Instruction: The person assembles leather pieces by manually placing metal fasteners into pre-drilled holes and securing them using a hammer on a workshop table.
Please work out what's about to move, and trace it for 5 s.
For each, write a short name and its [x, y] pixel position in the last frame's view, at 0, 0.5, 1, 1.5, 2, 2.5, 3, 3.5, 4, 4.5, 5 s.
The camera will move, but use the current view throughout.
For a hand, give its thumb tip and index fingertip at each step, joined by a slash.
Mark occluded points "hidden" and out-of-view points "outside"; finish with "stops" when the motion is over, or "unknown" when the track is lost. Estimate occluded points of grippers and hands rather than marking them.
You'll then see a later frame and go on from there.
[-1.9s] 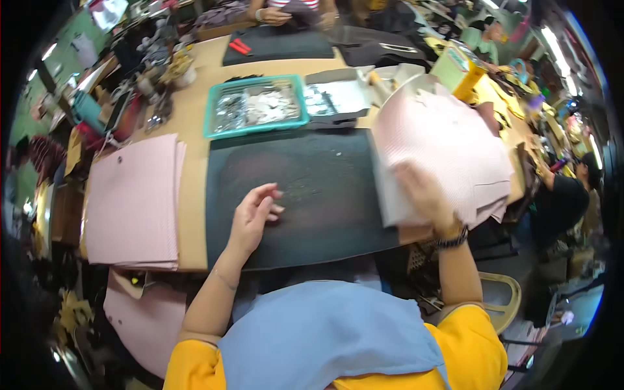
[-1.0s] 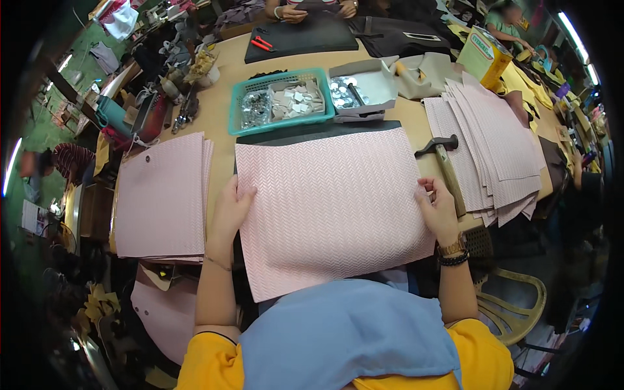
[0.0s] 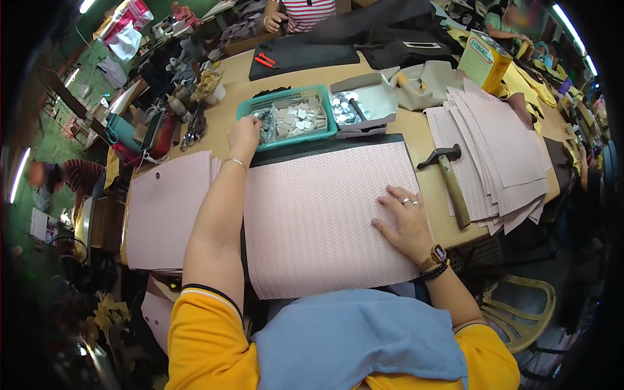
round metal snap fastener: hidden [323, 171] [329, 165] [325, 174] [321, 178] [325, 169] [332, 154] [328, 156] [324, 162] [328, 158] [329, 155]
left hand: [260, 124]/[256, 123] [315, 167]/[319, 166] [262, 119]/[259, 119] [320, 181]/[324, 171] [317, 180]/[318, 174] [320, 168]/[322, 167] [317, 166]/[308, 155] [315, 153]/[311, 160] [317, 154]/[313, 160] [315, 151]/[316, 158] [315, 149]/[317, 156]
right hand: [377, 223]/[383, 201] [330, 186]/[332, 163] [328, 171]/[328, 160] [327, 180]/[324, 169] [325, 185]/[321, 172] [331, 176]/[328, 165] [333, 160]/[333, 153] [332, 162]/[330, 153] [329, 168]/[328, 160] [331, 162]/[328, 152] [332, 159]/[331, 152]

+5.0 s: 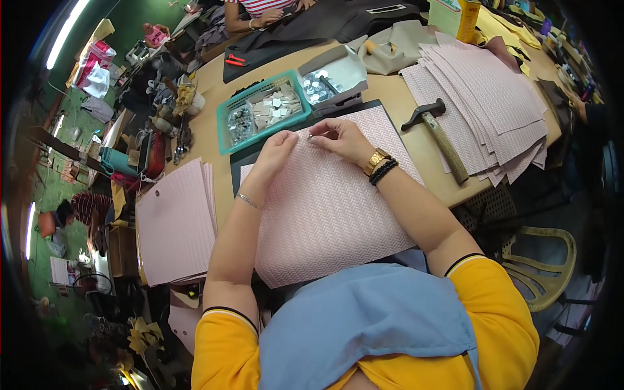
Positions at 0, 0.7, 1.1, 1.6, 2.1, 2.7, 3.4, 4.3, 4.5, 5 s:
pink woven-pattern leather sheet: [328, 194] [328, 194] [327, 193] [334, 196] [326, 212] [321, 212] [313, 216] [315, 219] stops
left hand: [296, 134]/[301, 140] [294, 134]/[300, 140] [294, 134]/[299, 138] [304, 148]/[303, 146] [318, 183]/[317, 177] [325, 176]/[323, 175] [325, 176]/[323, 176] [320, 170]/[317, 165] [320, 172]/[316, 169] [318, 176]/[311, 169]
right hand: [313, 139]/[311, 132] [313, 137]/[313, 132] [313, 144]/[312, 137] [314, 148]/[310, 137] [330, 174]/[326, 169] [328, 121]/[325, 113] [283, 104]/[287, 103] [327, 166]/[327, 162] [327, 169]/[328, 166] [328, 174]/[329, 172]

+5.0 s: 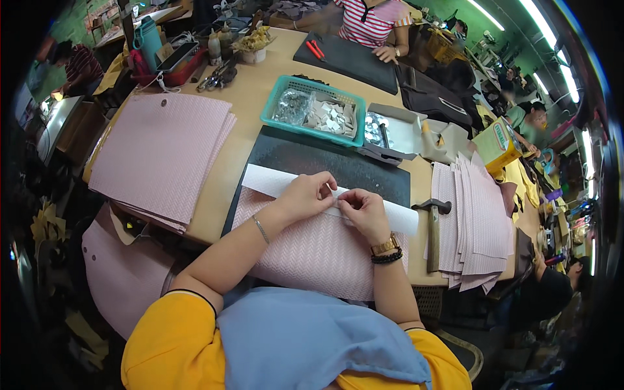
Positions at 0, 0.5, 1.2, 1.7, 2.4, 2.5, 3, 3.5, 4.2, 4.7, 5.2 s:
wooden-handled hammer: [434, 232] [434, 232] [434, 232] [434, 232] [434, 232] [434, 232] [434, 232] [434, 232] [451, 228] [371, 229] [379, 223]
round metal washer: hidden hidden hidden hidden [387, 128] [386, 127] [336, 194] [335, 200] stops
left hand: [332, 199]/[330, 190] [332, 197]/[335, 187] [338, 206]/[334, 203] [338, 204]/[335, 201] [338, 204]/[335, 202] [338, 204]/[336, 202] [333, 209]/[337, 189] [332, 207]/[333, 195] stops
right hand: [341, 203]/[340, 201] [342, 201]/[342, 194] [375, 135]/[377, 134] [375, 131]/[377, 129] [385, 128]/[384, 123] [384, 129]/[383, 124] [341, 195]/[340, 191] [381, 196]/[381, 189] [432, 242]/[430, 239] [370, 258]/[381, 228] [374, 253]/[391, 223]

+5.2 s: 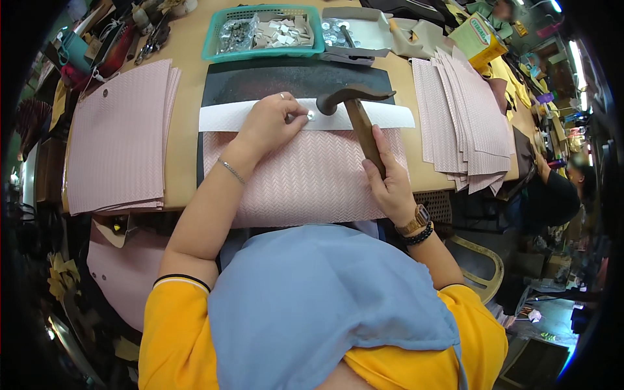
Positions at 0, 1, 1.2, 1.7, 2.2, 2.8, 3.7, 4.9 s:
pink woven-pattern leather sheet: [306, 156] [307, 157] [307, 156] [306, 157] [305, 145] [292, 146] [106, 161] [110, 136]
wooden-handled hammer: [362, 127] [333, 118] [343, 110] [359, 129] [427, 109] stops
round metal snap fastener: hidden hidden hidden hidden [304, 81] [304, 76] [98, 114] hidden
left hand: [303, 118]/[305, 111] [305, 126]/[298, 73] [306, 127]/[300, 70] [293, 124]/[296, 77] [220, 122]/[193, 107] [210, 118]/[203, 117] [108, 119]/[96, 115] [130, 98]/[104, 94]
right hand: [366, 163]/[376, 124] [367, 145]/[343, 110] [371, 140]/[356, 101] [376, 157]/[367, 123] [411, 136]/[417, 119] [367, 150]/[370, 130] [364, 155]/[368, 134] [361, 148]/[370, 130]

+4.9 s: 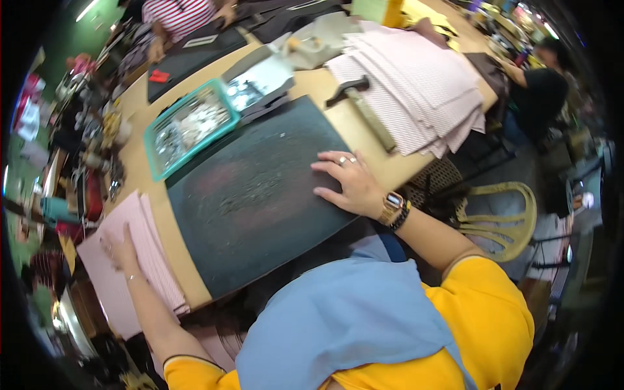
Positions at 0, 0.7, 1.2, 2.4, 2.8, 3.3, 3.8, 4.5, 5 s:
pink woven-pattern leather sheet: [429, 68] [411, 93] [278, 201] [274, 207] stops
round metal snap fastener: hidden hidden hidden hidden hidden [202, 147] [242, 158] [252, 137] [252, 147]
left hand: [126, 225]/[103, 231] [269, 215]/[265, 195] [205, 222]/[200, 206] [169, 141]/[166, 139] [177, 139]/[174, 134] [200, 152]/[198, 144] [240, 161]/[228, 143] [244, 160]/[227, 145] [239, 143]/[240, 148]
right hand: [324, 184]/[322, 163] [376, 106]/[374, 108] [321, 204]/[315, 190] [317, 192]/[315, 176] [318, 192]/[316, 177] [302, 185]/[297, 169] [248, 163]/[240, 154] [256, 144]/[252, 132] [257, 151]/[254, 141]

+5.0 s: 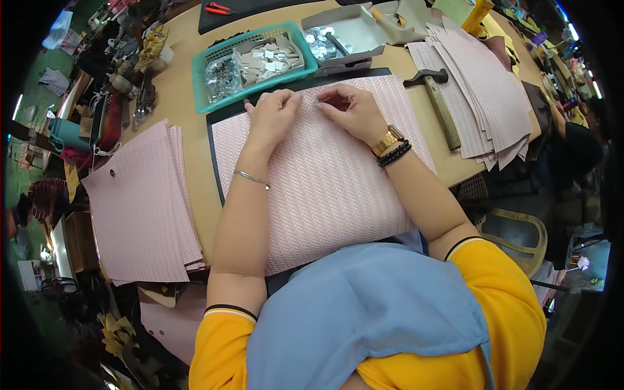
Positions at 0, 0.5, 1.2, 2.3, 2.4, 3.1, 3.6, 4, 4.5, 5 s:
pink woven-pattern leather sheet: [320, 170] [318, 173] [323, 176] [316, 187] stops
small square backing pad: hidden hidden hidden [248, 58] [248, 58] [297, 105] [308, 115] stops
left hand: [300, 94]/[297, 100] [299, 92]/[298, 100] [312, 118]/[305, 118] [323, 143]/[318, 141] [324, 142]/[319, 141] [304, 119]/[306, 118] [296, 119]/[296, 116] [300, 122]/[297, 115] [313, 133]/[308, 121] [309, 134]/[298, 114]
right hand: [321, 107]/[320, 96] [318, 110]/[314, 100] [326, 121]/[325, 114] [255, 65]/[256, 61] [260, 65]/[258, 63] [307, 107]/[308, 100] [317, 113]/[315, 103] [311, 116]/[309, 106] [308, 33]/[304, 21] [309, 114]/[311, 107]

